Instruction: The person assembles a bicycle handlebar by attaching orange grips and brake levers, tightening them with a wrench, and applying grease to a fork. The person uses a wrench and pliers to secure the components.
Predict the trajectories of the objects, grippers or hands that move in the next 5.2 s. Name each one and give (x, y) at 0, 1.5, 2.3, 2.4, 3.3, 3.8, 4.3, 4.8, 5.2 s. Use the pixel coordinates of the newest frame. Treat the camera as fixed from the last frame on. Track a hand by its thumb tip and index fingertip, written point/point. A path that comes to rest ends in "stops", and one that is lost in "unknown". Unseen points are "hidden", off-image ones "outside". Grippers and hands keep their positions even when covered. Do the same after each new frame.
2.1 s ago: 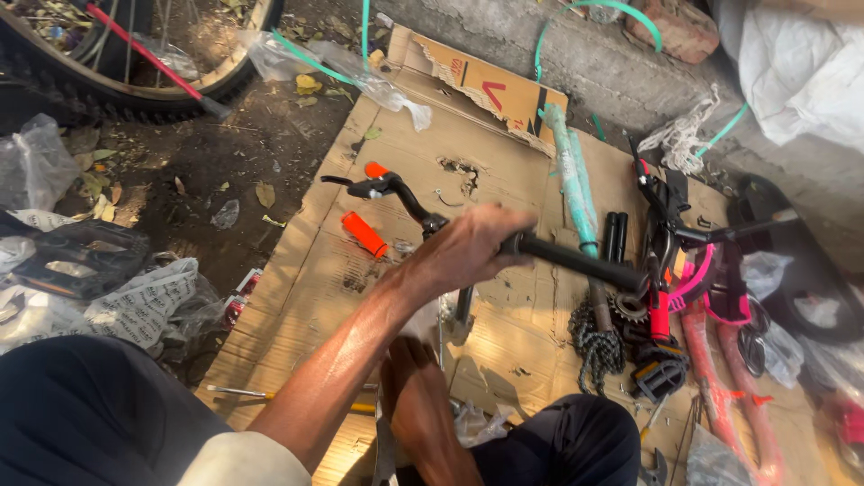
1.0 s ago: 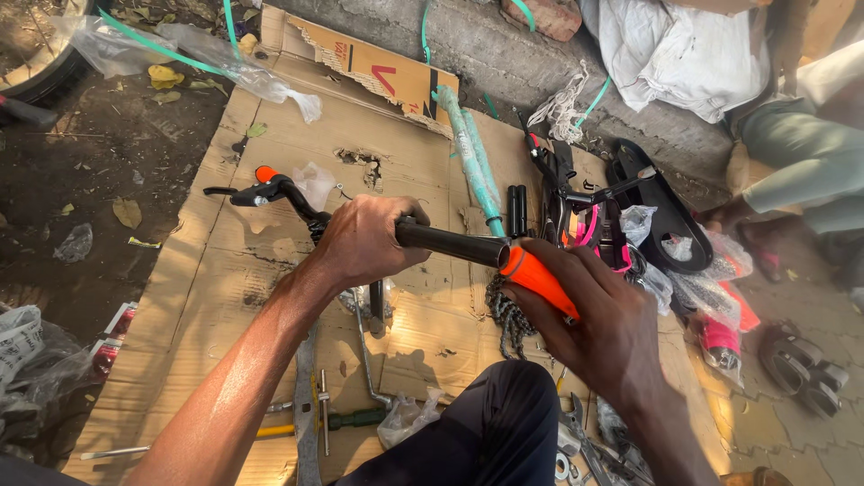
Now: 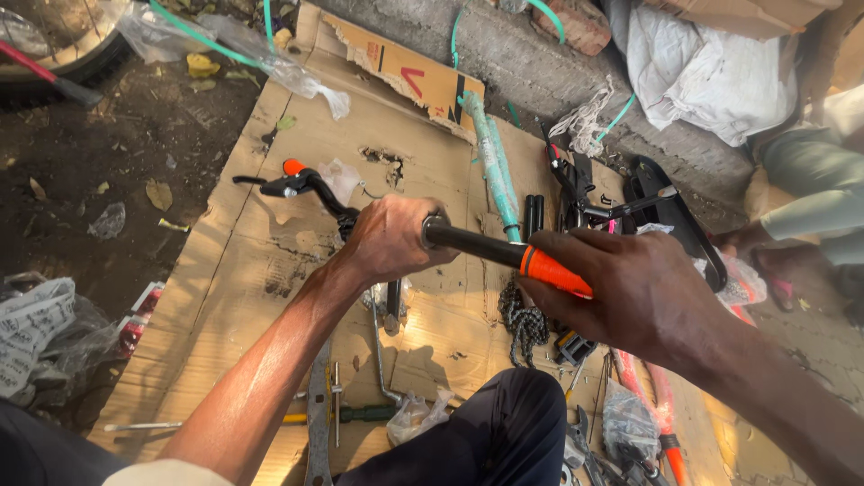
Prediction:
black bicycle handlebar with brake levers: (359, 224) (344, 194) (352, 185) (349, 187) (350, 187) (361, 155) (333, 141) (332, 242) (349, 220)
orange handlebar grip: (564, 275) (538, 199) (544, 176) (511, 176) (486, 172) (484, 68) outside (52, 164) (100, 144)
large flat steel wrench: (319, 412) (322, 391) (608, 282) (602, 252) (611, 272) (412, 373) (390, 398) stops
left hand: (454, 248)/(433, 235) (437, 185)/(419, 177) (443, 191)/(422, 176) (439, 192)/(418, 174) (443, 192)/(418, 166) (454, 127)/(433, 113) outside/(171, 16) (188, 157)/(199, 163) (244, 148)/(245, 113)
right hand: (530, 291)/(531, 236) (315, 438)/(344, 390) (572, 270)/(583, 278) (546, 276)/(555, 267) (558, 270)/(569, 267) (397, 397)/(411, 375) (416, 344)/(502, 329) (421, 324)/(465, 314) (446, 289)/(471, 248)

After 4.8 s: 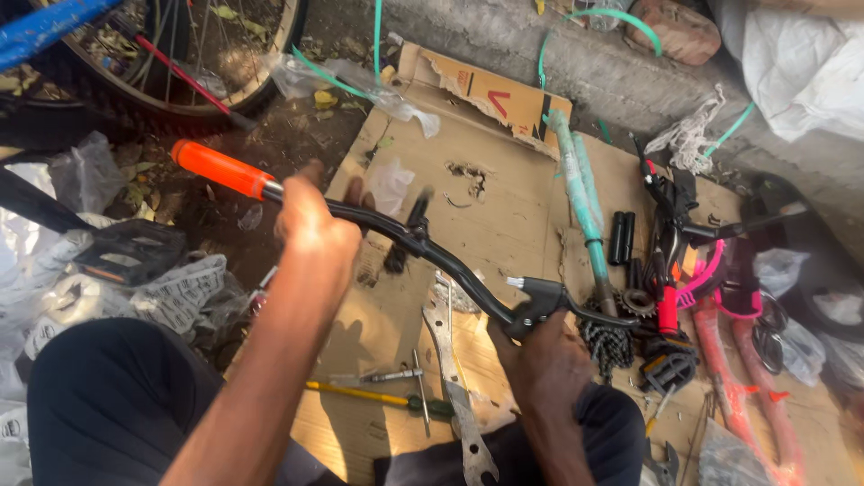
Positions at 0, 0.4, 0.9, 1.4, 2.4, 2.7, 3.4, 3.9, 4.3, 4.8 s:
black bicycle handlebar with brake levers: (413, 240) (429, 221) (428, 190) (432, 201) (421, 214) stops
orange handlebar grip: (221, 169) (252, 153) (247, 152) (309, 168) (309, 206) (310, 221) (308, 219) (320, 223) (312, 219) (324, 219)
large flat steel wrench: (455, 389) (455, 389) (455, 389) (455, 389) (494, 352) (491, 291) (455, 295) (469, 291) (444, 293) (455, 293)
left hand: (308, 164)/(315, 171) (348, 156)/(351, 130) (281, 129)/(296, 139) (350, 153)/(348, 155) (256, 170)/(348, 185) (260, 190)/(336, 202) (259, 184)/(313, 185) (263, 192)/(315, 202) (261, 186)/(301, 193) (271, 188)/(308, 199)
right hand: (492, 326)/(537, 321) (518, 294)/(546, 257) (524, 236)/(555, 215) (478, 261)/(502, 238) (492, 372)/(490, 352) (490, 262)/(475, 256) (461, 293)/(451, 280) (472, 276)/(467, 261) (453, 296)/(445, 276) (458, 280)/(458, 257)

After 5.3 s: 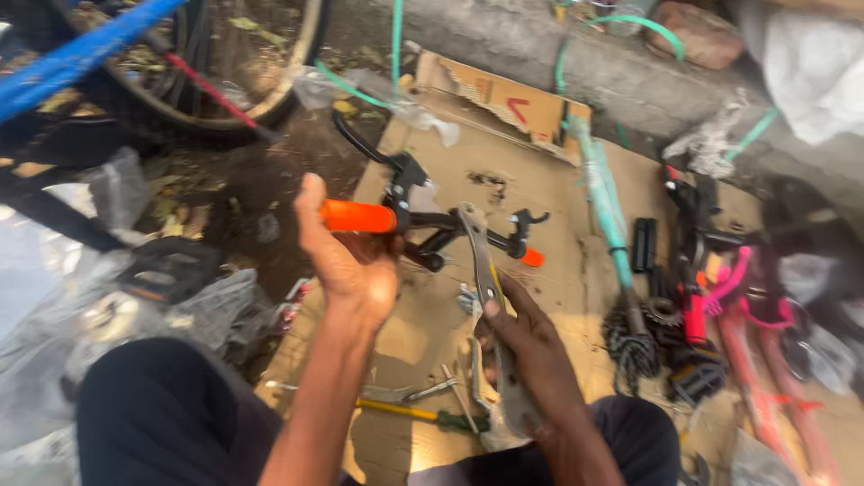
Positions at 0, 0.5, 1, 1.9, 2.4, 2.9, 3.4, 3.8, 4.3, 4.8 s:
black bicycle handlebar with brake levers: (452, 221) (466, 214) (464, 210) (447, 215) (440, 209) (452, 210) stops
orange handlebar grip: (358, 217) (356, 192) (348, 179) (279, 189) (271, 203) (282, 188) stops
large flat steel wrench: (494, 317) (566, 247) (548, 273) (489, 387) stops
slim offset ring spanner: (477, 349) (477, 349) (477, 349) (477, 349) (477, 349) (549, 342) (500, 356) (484, 361) (495, 352) (495, 352)
T-handle socket wrench: (435, 389) (435, 389) (435, 389) (435, 389) (435, 389) (435, 389) (435, 389) (435, 389) (435, 389) (391, 411)
left hand: (307, 187)/(348, 196) (319, 169)/(383, 175) (365, 168)/(383, 164) (383, 182)/(310, 200) (457, 218)/(449, 217) (462, 220)/(459, 219) (464, 228)/(463, 223) (461, 217)/(458, 218) (465, 217)/(466, 217) (465, 225)/(464, 220)
right hand: (485, 315)/(491, 285) (586, 281)/(576, 242) (562, 311)/(567, 282) (582, 263)/(592, 233) (490, 325)/(508, 324) (539, 331)/(533, 330) (513, 377)/(499, 375) (491, 380)/(487, 370) (447, 410)/(444, 400) (437, 415)/(433, 401)

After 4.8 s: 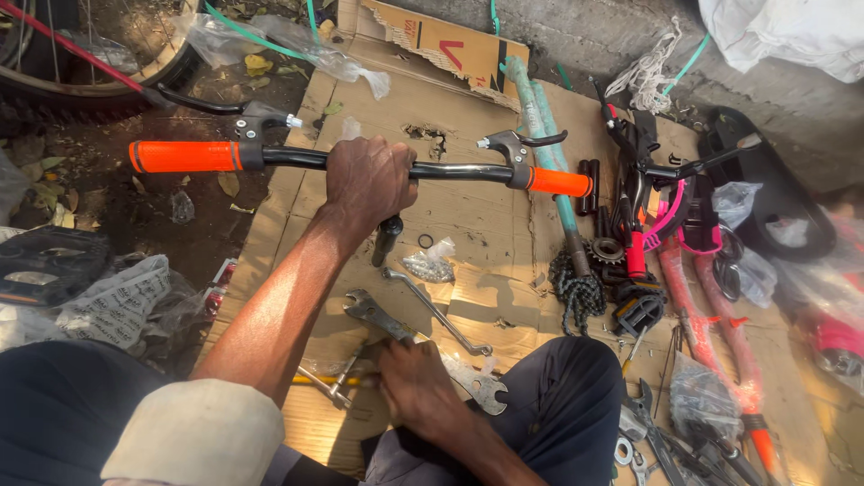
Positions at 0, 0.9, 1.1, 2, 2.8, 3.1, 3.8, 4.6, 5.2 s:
black bicycle handlebar with brake levers: (387, 167) (391, 179) (391, 167) (399, 204) (399, 207) (401, 207) (400, 211) stops
orange handlebar grip: (186, 157) (179, 157) (164, 90) (241, 118) (237, 124) (240, 124) (242, 133) (239, 139) (229, 150)
T-handle socket wrench: (337, 383) (423, 347) (464, 321) (479, 324) (527, 260) stops
left hand: (400, 183)/(398, 178) (403, 182)/(397, 187) (401, 162)/(391, 184) (421, 206)/(403, 224) (420, 207)/(401, 228) (420, 206)/(399, 228) (426, 208)/(405, 225) (420, 212)/(406, 226) (422, 210)/(397, 225)
right hand: (391, 379)/(386, 367) (435, 331)/(424, 335) (473, 335)/(478, 300) (496, 325)/(473, 274) (539, 262)/(549, 211) (534, 266)/(538, 213) (525, 274)/(525, 215) (540, 259)/(545, 249) (529, 259)/(546, 241)

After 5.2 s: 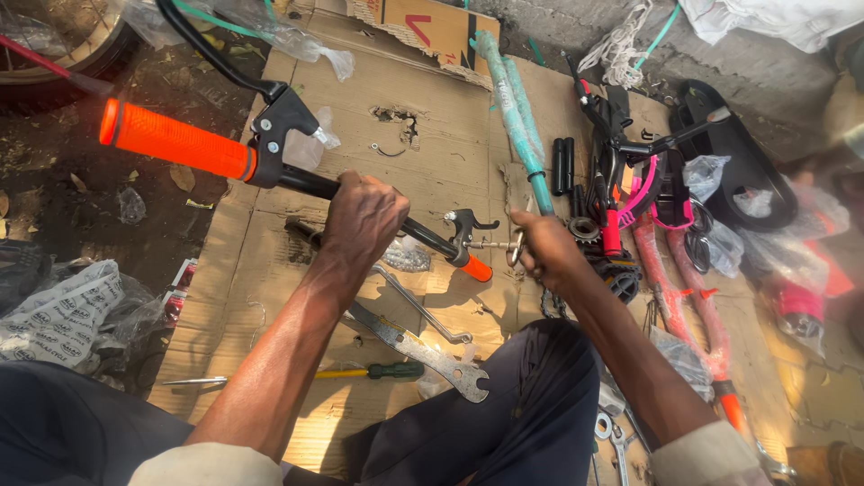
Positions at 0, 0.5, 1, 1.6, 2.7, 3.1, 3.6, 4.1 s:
orange handlebar grip: (178, 140) (192, 133) (199, 117) (189, 129) (183, 137) (187, 129) (182, 129) (177, 150)
right hand: (506, 242)/(522, 223) (513, 267)/(537, 225) (522, 240)/(492, 269) (501, 271)/(515, 243) (507, 250)/(523, 264) (523, 239)/(505, 255) (512, 308)/(517, 240) (496, 235)/(508, 267)

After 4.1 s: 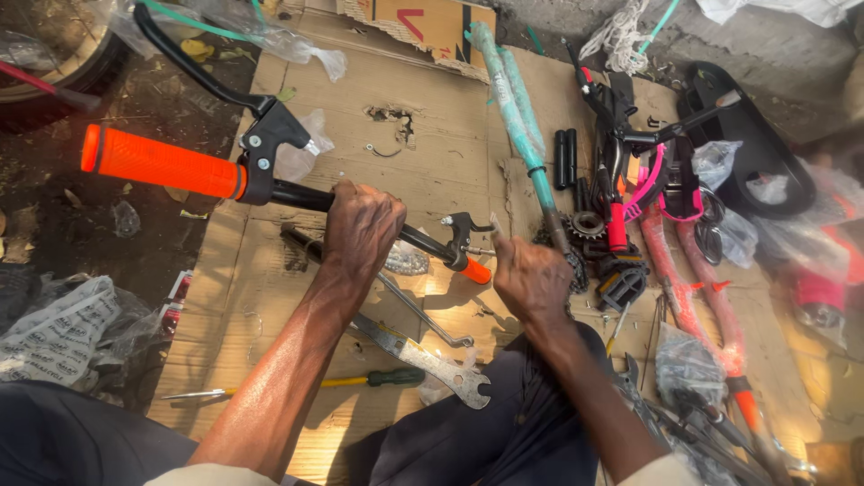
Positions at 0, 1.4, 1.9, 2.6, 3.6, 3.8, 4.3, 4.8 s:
black bicycle handlebar with brake levers: (365, 215) (362, 207) (341, 196) (386, 178) (391, 180) (389, 181) (393, 185) (397, 190)
orange handlebar grip: (165, 163) (158, 135) (100, 230) (253, 120) (269, 126) (268, 128) (280, 135) (285, 150)
T-handle socket wrench: (489, 252) (493, 247) (537, 216) (379, 123) (352, 116) (359, 112) (371, 121) (362, 135)
left hand: (384, 203)/(370, 228) (383, 200)/(373, 222) (364, 181)/(346, 207) (401, 170)/(393, 189) (401, 174)/(393, 196) (402, 176)/(392, 196) (408, 182)/(401, 196) (403, 176)/(398, 197)
right hand: (496, 235)/(510, 266) (508, 246)/(509, 279) (540, 220)/(537, 213) (391, 141)/(381, 111) (373, 133)/(335, 101) (372, 129)/(350, 75) (399, 177)/(414, 106) (407, 190)/(378, 114)

